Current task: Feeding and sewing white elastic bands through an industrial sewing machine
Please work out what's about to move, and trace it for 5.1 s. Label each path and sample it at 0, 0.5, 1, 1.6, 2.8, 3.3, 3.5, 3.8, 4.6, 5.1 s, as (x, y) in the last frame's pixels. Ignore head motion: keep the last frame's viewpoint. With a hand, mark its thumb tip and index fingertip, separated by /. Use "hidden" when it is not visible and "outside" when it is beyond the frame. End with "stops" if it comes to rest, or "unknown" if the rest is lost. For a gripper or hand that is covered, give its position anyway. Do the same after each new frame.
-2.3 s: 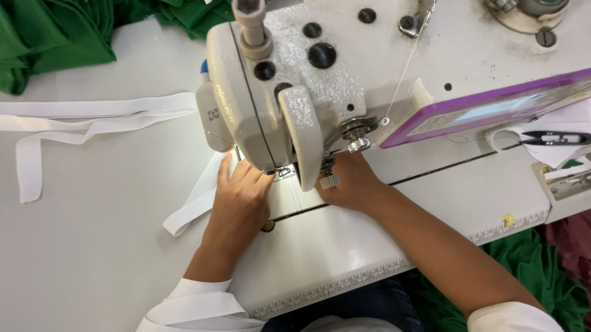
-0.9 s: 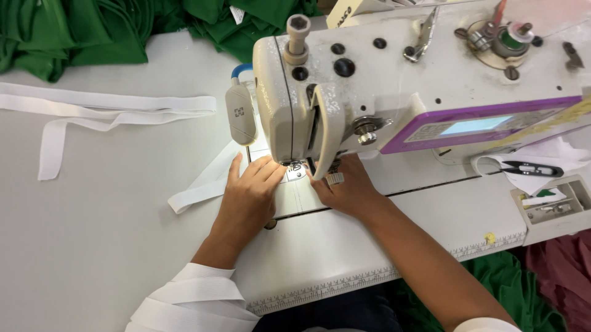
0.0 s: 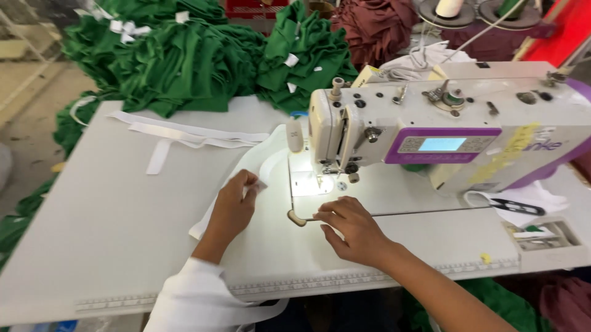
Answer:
white elastic band: (261, 166) (241, 247) (107, 300) hidden hidden hidden hidden hidden hidden hidden
white elastic band: (189, 140) (189, 140) (189, 140) (190, 146) (204, 145) (235, 162) (242, 160) (260, 192) (245, 207) (233, 199)
white elastic band: (189, 129) (189, 129) (189, 129) (183, 132) (195, 129) (227, 140) (228, 139) (265, 151) stops
left hand: (255, 190)/(257, 187) (213, 301)/(230, 303) unknown
right hand: (323, 225)/(317, 220) (272, 208)/(263, 207) (259, 266)/(265, 258) (346, 187)/(344, 193) (352, 199)/(355, 199) (339, 195)/(340, 190) (340, 195)/(341, 182) (350, 191)/(348, 181) (449, 231)/(449, 226) (513, 251)/(513, 263)

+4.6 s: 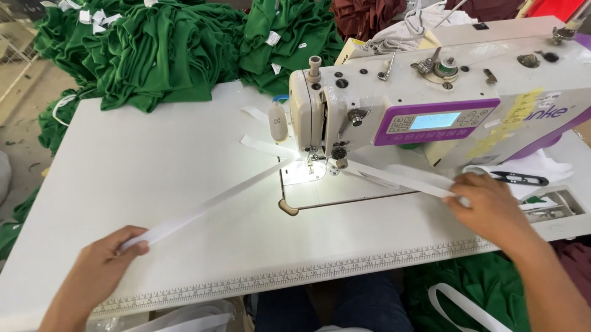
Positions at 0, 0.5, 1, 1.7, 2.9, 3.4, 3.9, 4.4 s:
white elastic band: (235, 190) (224, 181) (243, 185) (373, 168) (247, 170) stops
left hand: (146, 244)/(151, 242) (56, 239)/(60, 231) (80, 230)/(66, 221) (292, 169)/(298, 163) (301, 181)/(310, 176) (302, 181)/(312, 176) (297, 178)/(312, 170) (298, 178)/(305, 176)
right hand: (446, 200)/(447, 195) (514, 216)/(514, 229) (506, 232)/(487, 219) (322, 181)/(324, 174) (325, 186)/(334, 191) (325, 182)/(335, 188) (323, 173)/(314, 170) (325, 169)/(334, 177)

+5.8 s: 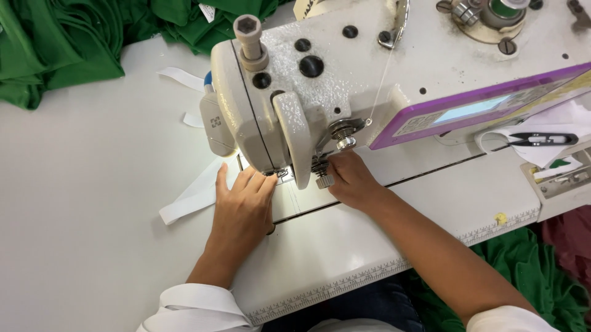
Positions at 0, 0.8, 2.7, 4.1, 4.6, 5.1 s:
white elastic band: (192, 119) (192, 119) (192, 119) (202, 214) (135, 242) (350, 164)
left hand: (265, 190)/(274, 183) (269, 191)/(278, 183) outside outside outside (266, 205)/(276, 187)
right hand: (326, 157)/(335, 181) (308, 170)/(324, 186) (360, 161)/(363, 146) (508, 229)/(500, 241) outside (301, 200)/(290, 198)

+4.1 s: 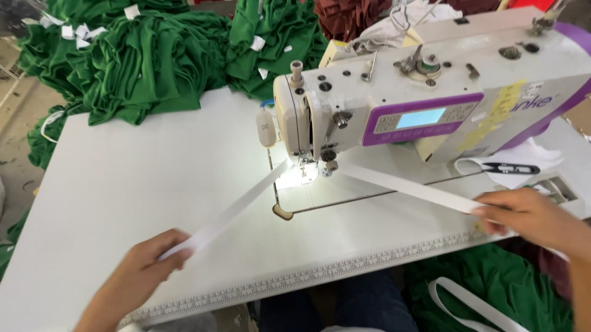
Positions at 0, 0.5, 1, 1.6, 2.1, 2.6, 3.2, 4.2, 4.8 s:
white elastic band: (245, 201) (202, 205) (361, 182) (240, 213) (234, 212) (235, 206) (235, 207) (232, 191) (233, 187)
left hand: (189, 250)/(192, 257) (63, 272)/(71, 258) (296, 185)/(304, 173) (302, 175)/(301, 175) (296, 183)/(306, 181) (292, 190)/(307, 184) (293, 190)/(305, 180) (292, 179)/(297, 180) (287, 181)/(295, 178)
right hand: (478, 215)/(475, 228) (568, 197)/(551, 185) (321, 189)/(313, 186) (319, 190)/(317, 189) (324, 190)/(323, 192) (323, 186)/(322, 186) (319, 187)/(318, 183) (321, 173)/(330, 183) (334, 157)/(338, 179)

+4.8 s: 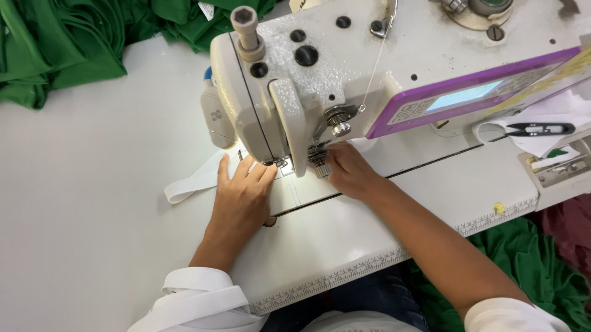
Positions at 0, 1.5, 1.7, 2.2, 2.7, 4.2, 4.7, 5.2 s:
white elastic band: (196, 181) (209, 179) (196, 275) outside outside outside (239, 217) (245, 216)
left hand: (262, 181)/(273, 174) (199, 197)/(204, 185) (169, 297)/(185, 272) outside outside outside (230, 214)/(239, 221) (234, 215)/(242, 218)
right hand: (323, 146)/(330, 174) (316, 235)/(312, 220) (264, 304)/(248, 264) outside outside outside (248, 209)/(255, 218) (251, 206)/(255, 219)

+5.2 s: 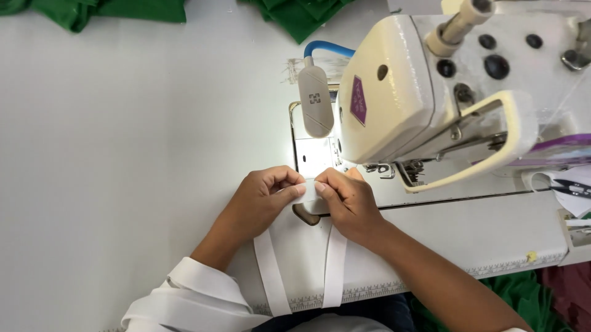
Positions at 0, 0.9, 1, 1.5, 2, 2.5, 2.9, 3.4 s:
white elastic band: (309, 190) (311, 198) (316, 199) (334, 249) (366, 288) outside outside outside
black thread snips: (573, 188) (573, 188) (573, 188) (569, 180) (526, 195) (419, 285) (426, 298) (424, 278)
left hand: (301, 186)/(306, 191) (313, 199)/(315, 200) (312, 200)/(310, 198) (335, 237)/(329, 230) (373, 280)/(355, 251) outside/(399, 310) outside/(405, 319) outside/(413, 317)
right hand: (319, 181)/(316, 195) (322, 182)/(318, 196) (329, 198)/(323, 188) (587, 206)/(582, 180) (551, 226)/(540, 207) outside/(425, 330) outside outside

